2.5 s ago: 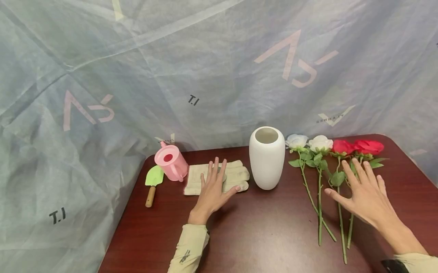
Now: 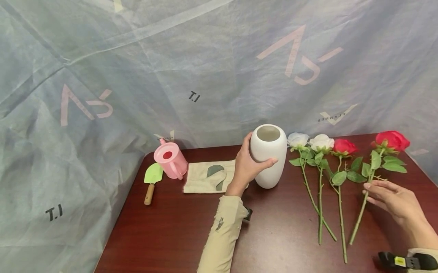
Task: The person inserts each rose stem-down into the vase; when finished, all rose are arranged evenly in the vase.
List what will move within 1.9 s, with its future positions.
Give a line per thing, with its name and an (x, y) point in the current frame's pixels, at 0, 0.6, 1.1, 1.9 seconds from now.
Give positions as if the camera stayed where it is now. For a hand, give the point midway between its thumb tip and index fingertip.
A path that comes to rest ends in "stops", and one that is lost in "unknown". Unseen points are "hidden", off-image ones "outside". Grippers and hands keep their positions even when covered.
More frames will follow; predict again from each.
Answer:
red rose: (374, 168) (384, 154) (378, 136) (369, 106)
right hand: (371, 183) (374, 162) unknown

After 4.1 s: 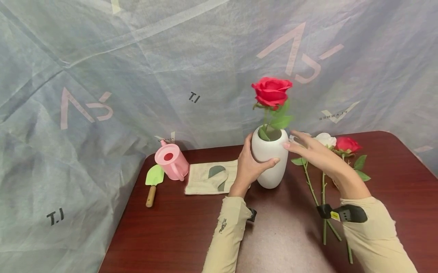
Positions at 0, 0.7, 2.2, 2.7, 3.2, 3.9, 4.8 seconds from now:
red rose: (348, 161) (348, 161) (352, 176) (354, 177) (368, 172) (373, 169) (375, 148)
right hand: (291, 137) (356, 172) (347, 192) (353, 190) (359, 183) (361, 176) (359, 154)

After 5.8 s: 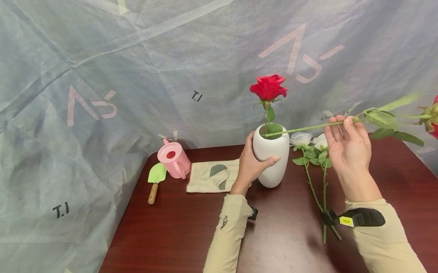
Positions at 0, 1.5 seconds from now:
red rose: (363, 120) (330, 89)
right hand: (350, 120) (305, 108)

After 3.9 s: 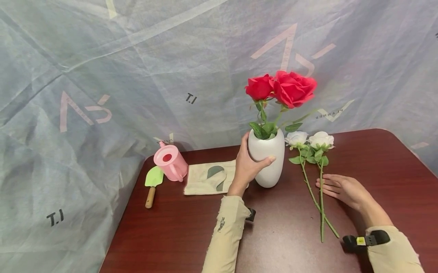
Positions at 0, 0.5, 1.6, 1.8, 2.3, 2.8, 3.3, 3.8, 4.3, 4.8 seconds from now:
white rose: (321, 167) (325, 167) (341, 169) (345, 169) (353, 160) (363, 145) (374, 132) (377, 132) (387, 128) (378, 124)
right hand: (326, 175) (326, 172) (336, 173) (337, 172) (342, 164) (355, 148) (360, 133) (360, 131) (361, 127) (344, 125)

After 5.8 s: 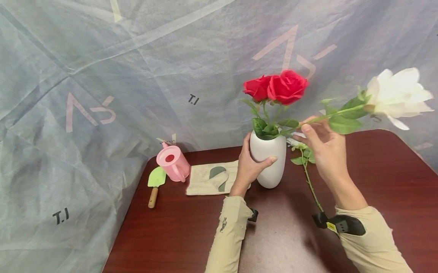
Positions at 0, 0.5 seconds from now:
white rose: (337, 114) (298, 121)
right hand: (306, 125) (285, 130)

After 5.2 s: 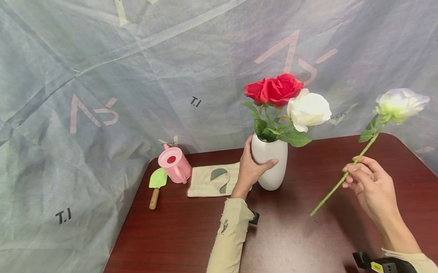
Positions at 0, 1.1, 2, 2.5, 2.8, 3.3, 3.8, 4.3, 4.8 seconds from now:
pale blue-white rose: (372, 141) (408, 163) (389, 163) (377, 151) (365, 145) (358, 139) (349, 131) (334, 126) (331, 123)
right hand: (354, 165) (352, 155) (338, 146) (321, 138) (311, 136) (303, 135) (296, 132) (287, 134) (294, 136)

